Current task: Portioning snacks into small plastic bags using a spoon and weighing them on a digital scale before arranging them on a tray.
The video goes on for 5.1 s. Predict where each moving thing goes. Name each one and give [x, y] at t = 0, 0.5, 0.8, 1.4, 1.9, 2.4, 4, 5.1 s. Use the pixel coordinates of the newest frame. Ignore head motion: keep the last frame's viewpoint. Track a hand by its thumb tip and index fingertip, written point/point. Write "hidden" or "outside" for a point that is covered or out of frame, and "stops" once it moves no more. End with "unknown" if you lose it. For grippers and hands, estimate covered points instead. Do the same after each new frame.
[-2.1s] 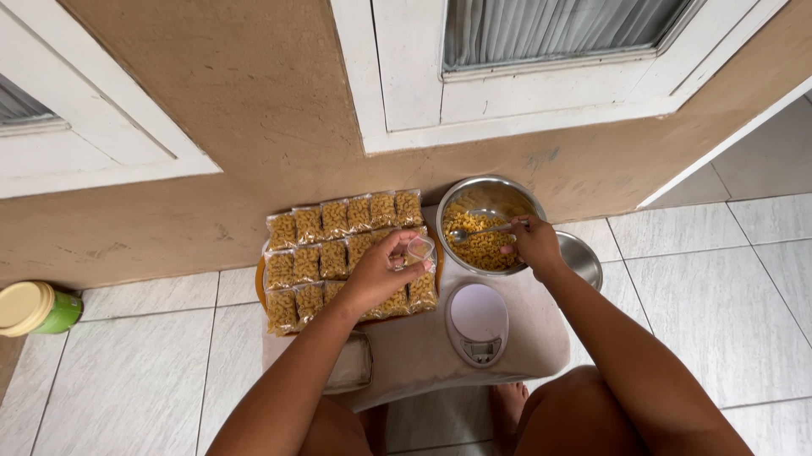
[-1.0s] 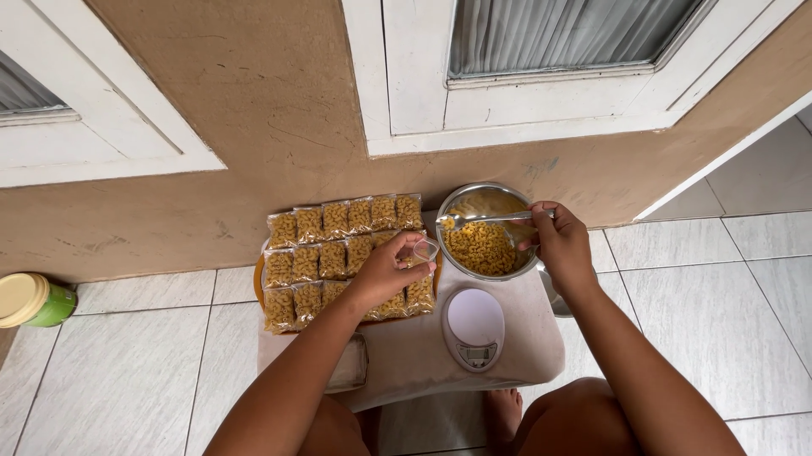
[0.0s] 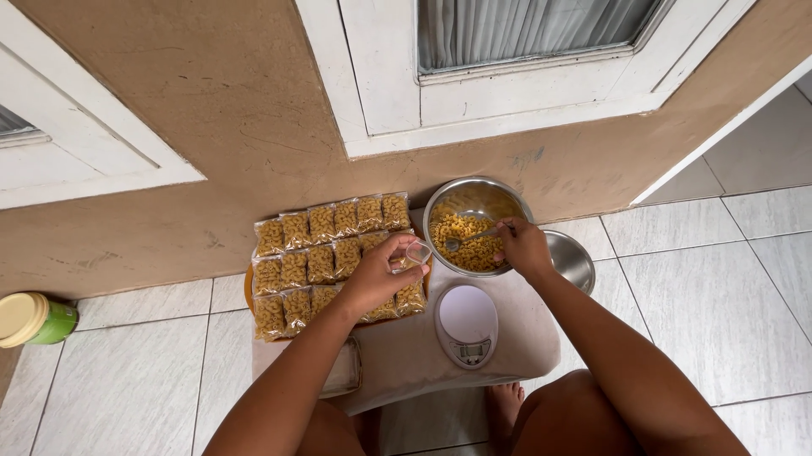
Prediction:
metal spoon: [476, 237] [478, 237] [483, 233] [469, 217] [487, 214] [478, 233] [486, 217] [483, 238]
right hand: [495, 229]/[493, 230] [511, 227]/[504, 228] [517, 224]/[511, 224] [522, 212]/[508, 209] [529, 208]/[521, 208] [499, 228]/[495, 228] [528, 211]/[518, 212] [509, 231]/[503, 231]

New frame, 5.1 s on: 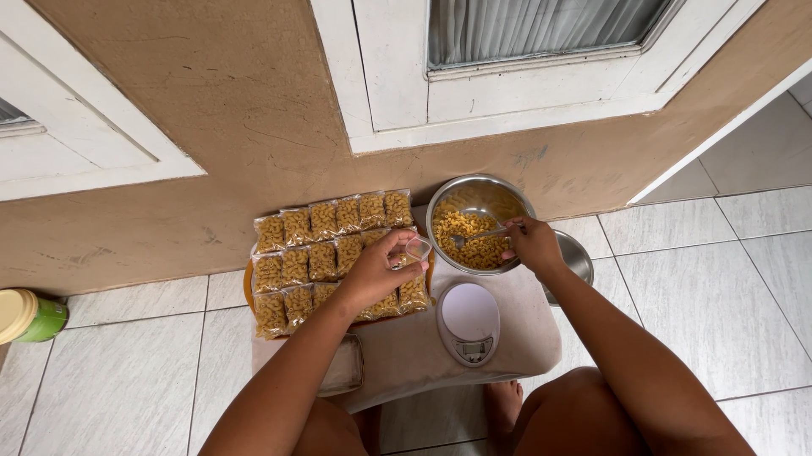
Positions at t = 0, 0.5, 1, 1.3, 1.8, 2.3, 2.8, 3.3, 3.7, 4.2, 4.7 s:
metal spoon: [483, 236] [486, 233] [483, 237] [484, 236] [478, 232] [487, 213] [489, 215] [479, 233] [483, 234] [488, 232] [491, 209]
right hand: [509, 229]/[503, 229] [518, 226]/[513, 226] [505, 229]/[501, 231] [511, 227]/[508, 227] [511, 223]/[507, 223] [534, 208]/[522, 206] [528, 212]/[521, 209] [503, 229]/[498, 230] [514, 226]/[508, 228] [524, 224]/[520, 224] [536, 206]/[525, 204]

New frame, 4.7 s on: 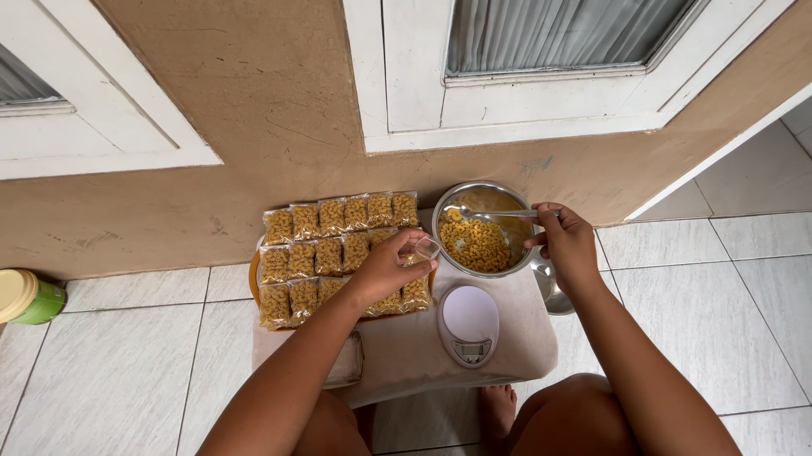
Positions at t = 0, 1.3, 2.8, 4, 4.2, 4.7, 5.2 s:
metal spoon: [500, 213] [489, 238] [487, 211] [492, 234] [488, 235] [497, 215] [489, 212]
right hand: [545, 212]/[533, 210] [519, 231]/[513, 230] [531, 211]/[520, 207] [521, 228]/[516, 228] [523, 227]/[516, 228] [540, 209]/[529, 210] [535, 210]/[524, 206]

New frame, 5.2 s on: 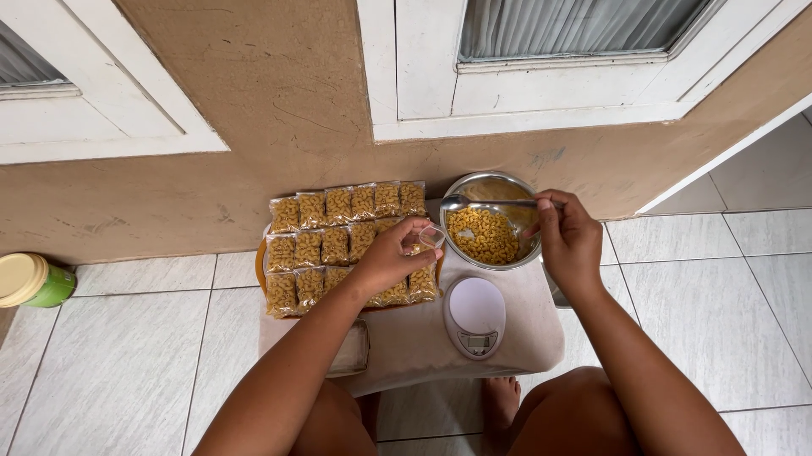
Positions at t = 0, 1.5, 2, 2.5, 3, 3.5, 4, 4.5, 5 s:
metal spoon: [499, 203] [496, 230] [498, 224] [498, 207] [506, 208] [497, 228] [500, 227] [511, 212] [498, 205]
right hand: [546, 202]/[535, 198] [529, 222]/[522, 222] [535, 216]/[529, 217] [551, 203]/[537, 201] [543, 205]/[533, 204] [517, 221]/[515, 222] [532, 220]/[526, 219] [547, 205]/[537, 208] [550, 200]/[533, 198]

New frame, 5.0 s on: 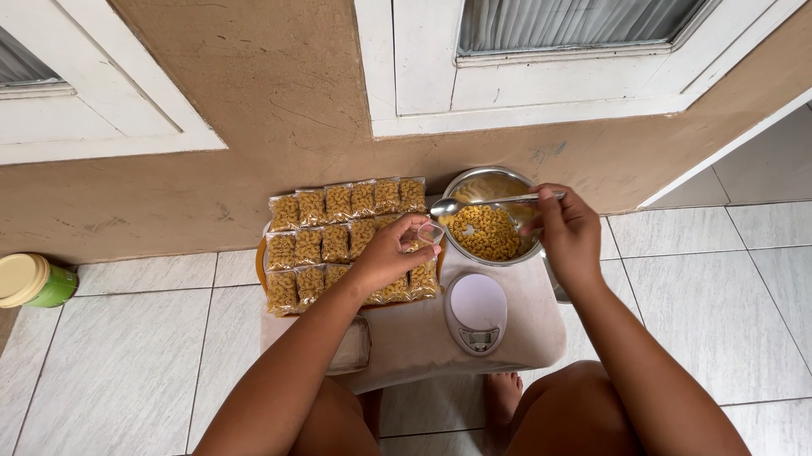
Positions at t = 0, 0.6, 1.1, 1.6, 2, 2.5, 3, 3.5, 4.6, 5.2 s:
metal spoon: [495, 201] [512, 209] [501, 224] [507, 225] [504, 221] [493, 206] [508, 207] [496, 221] [511, 200] [496, 203]
right hand: [547, 195]/[530, 194] [547, 199]/[538, 202] [523, 214]/[518, 218] [537, 214]/[531, 218] [541, 207]/[533, 212] [546, 191]/[530, 194] [537, 195]/[530, 198] [523, 212]/[516, 218] [564, 193]/[548, 195] [558, 194]/[536, 194]

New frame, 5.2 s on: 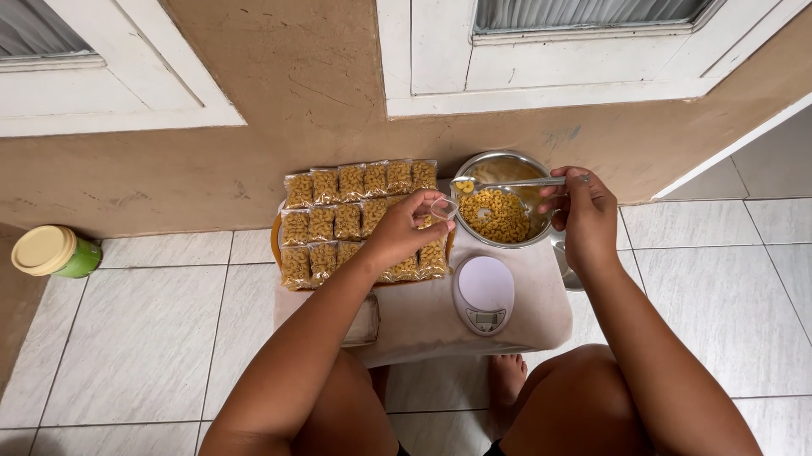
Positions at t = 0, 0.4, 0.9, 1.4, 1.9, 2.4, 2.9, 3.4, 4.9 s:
metal spoon: [513, 184] [497, 189] [533, 187] [527, 200] [516, 211] [512, 203] [515, 207] [509, 205] [512, 197]
right hand: [576, 175]/[555, 175] [554, 187]/[535, 184] [562, 186]/[553, 185] [545, 193]/[541, 189] [533, 204]/[527, 210] [545, 197]/[535, 197] [554, 199]/[542, 201] [551, 198]/[539, 200] [542, 190]/[532, 192]

